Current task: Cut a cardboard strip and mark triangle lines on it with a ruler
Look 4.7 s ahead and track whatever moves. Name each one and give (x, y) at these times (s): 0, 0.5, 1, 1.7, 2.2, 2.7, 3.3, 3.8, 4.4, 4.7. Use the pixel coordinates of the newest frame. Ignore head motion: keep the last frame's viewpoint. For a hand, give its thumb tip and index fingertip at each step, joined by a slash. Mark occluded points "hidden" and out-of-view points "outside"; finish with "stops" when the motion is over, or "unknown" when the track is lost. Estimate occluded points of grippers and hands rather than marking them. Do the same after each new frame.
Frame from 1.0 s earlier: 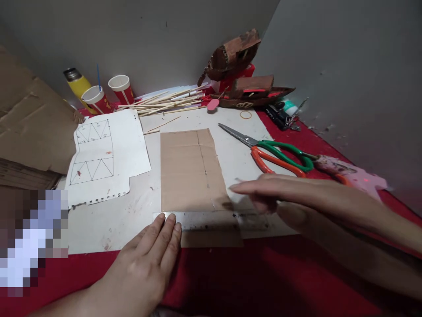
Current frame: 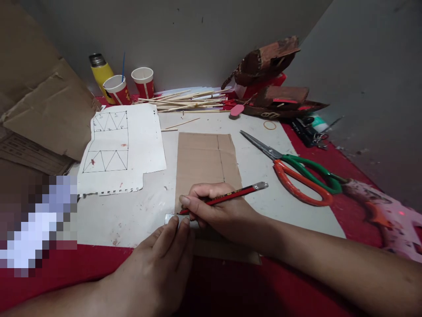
clear plastic ruler: (206, 225) (207, 227) (213, 229) (218, 228) (218, 227) (219, 226) (221, 237) (232, 233) (151, 194) (119, 160)
red pencil: (224, 198) (222, 195) (246, 191) (309, 206) (358, 212) hidden hidden hidden hidden hidden
left hand: (179, 254)/(195, 235) (177, 256)/(196, 235) (172, 256)/(193, 235) (176, 254)/(196, 232) (177, 253)/(195, 233) (173, 255)/(194, 233) (171, 260)/(195, 238) (179, 247)/(185, 207) (140, 185)/(132, 195) (117, 135)/(118, 138)
right hand: (178, 199)/(187, 217) (175, 201)/(193, 219) (192, 201)/(212, 219) (219, 206)/(252, 223) (235, 204)/(261, 226) (250, 198)/(259, 222) (275, 258)/(265, 242) (300, 279)/(297, 259) (237, 231)/(224, 210) (181, 174)/(172, 169)

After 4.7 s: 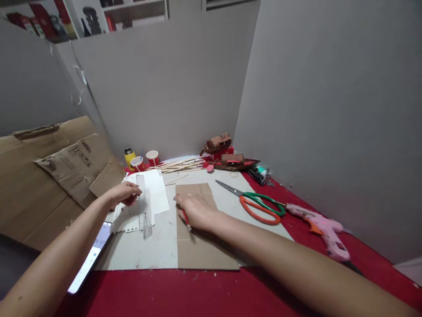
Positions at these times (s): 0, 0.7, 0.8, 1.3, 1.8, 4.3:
clear plastic ruler: (144, 205) (146, 192) stops
red pencil: (185, 216) (152, 210) stops
marked cardboard piece: (203, 234) (201, 221) (200, 221) (198, 219) (201, 215) (170, 118)
orange and green scissors: (245, 195) (243, 194) (245, 195) (244, 183) (235, 172) (252, 185)
left hand: (145, 189)/(144, 190) (182, 184)/(179, 182) (186, 186)/(182, 184) (187, 184)/(182, 183) (195, 175)/(194, 175) (181, 122)/(188, 127)
right hand: (183, 210)/(178, 208) (255, 209)/(250, 201) (251, 208)/(250, 200) (234, 196)/(235, 193) (220, 175)/(220, 172) (246, 191)/(232, 182)

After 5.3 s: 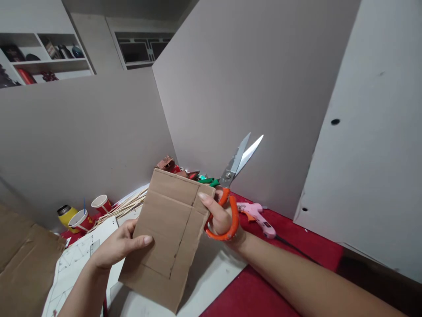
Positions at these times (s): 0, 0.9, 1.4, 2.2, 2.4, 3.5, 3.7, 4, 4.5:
marked cardboard piece: (168, 236) (154, 276) (161, 270) (123, 191) (104, 178) (117, 182) (118, 183) stops
orange and green scissors: hidden (208, 203) (206, 191) (189, 199) (180, 214) (184, 213) stops
left hand: (152, 239)/(161, 228) (140, 209)/(143, 211) (151, 218)/(159, 217) (133, 200)/(131, 202) (124, 184)/(122, 189) (149, 180)/(154, 179) (150, 181)/(154, 180) (151, 181)/(155, 178) (153, 181)/(160, 183)

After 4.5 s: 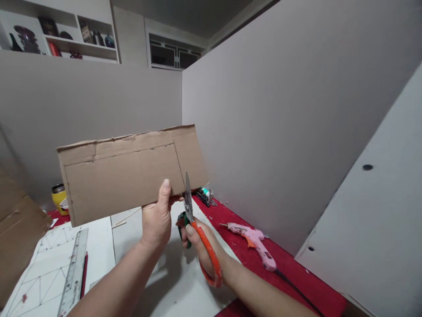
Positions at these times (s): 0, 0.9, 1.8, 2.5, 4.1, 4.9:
marked cardboard piece: (134, 173) (135, 174) (135, 175) (139, 176) (141, 181) (141, 184)
left hand: (168, 179)/(172, 183) (169, 180)/(174, 186) (169, 180)/(169, 182) (173, 183)/(175, 190) (174, 187)/(178, 194) unknown
right hand: (186, 225)/(181, 233) (188, 223)/(186, 235) (186, 222)/(186, 238) (189, 221)/(188, 239) (189, 219)/(187, 239) (194, 220)/(186, 240)

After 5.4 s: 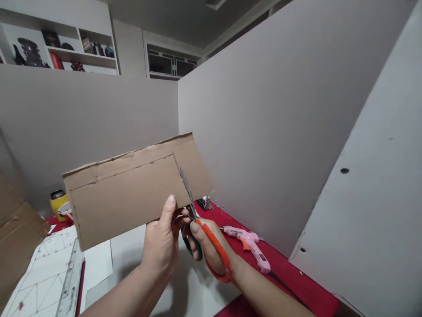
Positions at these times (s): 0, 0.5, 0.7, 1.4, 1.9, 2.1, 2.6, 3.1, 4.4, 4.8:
marked cardboard piece: (138, 190) (140, 207) (130, 221) (116, 248) (111, 254) (111, 256) (105, 267) (109, 272) (114, 283) (112, 283)
orange and green scissors: (195, 217) (188, 226) (184, 233) (177, 250) (178, 250) (176, 250) (176, 251) (174, 257) (178, 260) (179, 259)
left hand: (179, 197)/(185, 210) (135, 172)/(127, 157) (141, 186)/(130, 192) (134, 206)/(105, 217) (132, 208)/(105, 219) (132, 211)/(106, 220) (133, 210)/(124, 218) (132, 219)/(109, 229) (136, 227)/(130, 228) (136, 227)/(129, 228)
right hand: (190, 219)/(187, 237) (183, 226)/(187, 249) (180, 237)/(184, 260) (171, 257)/(184, 276) (170, 260)/(185, 277) (172, 260)/(181, 278) (173, 258)/(176, 284) (167, 266)/(182, 291) (165, 268)/(192, 297) (168, 271)/(191, 294)

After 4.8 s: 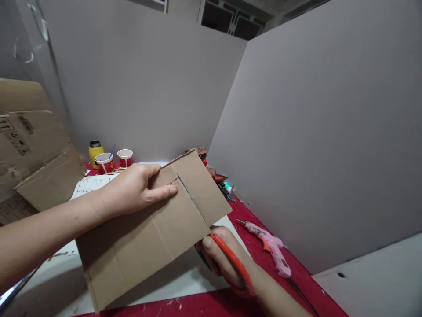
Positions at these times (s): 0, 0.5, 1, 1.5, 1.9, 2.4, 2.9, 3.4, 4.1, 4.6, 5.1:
marked cardboard piece: (152, 231) (153, 229) (119, 199) (180, 273) (188, 281) (208, 260) (223, 185) (205, 107) (193, 104) (200, 116) (231, 108)
orange and green scissors: (210, 232) (214, 230) (226, 223) (236, 199) (216, 198) (244, 187) (271, 189) (275, 195) (226, 208) stops
left hand: (178, 191)/(166, 189) (180, 188)/(164, 190) (152, 154)/(143, 168) (173, 191)/(158, 196) (184, 231)/(170, 226) (177, 182)/(171, 175) unknown
right hand: (202, 238)/(214, 263) (207, 238)/(217, 264) (223, 241)/(235, 235) (229, 217)/(231, 214) (206, 208)/(217, 209) (231, 197)/(233, 196) (250, 185)/(252, 193) (268, 201)/(248, 201) (238, 209)/(212, 231) (249, 209)/(215, 231) (242, 204)/(210, 229)

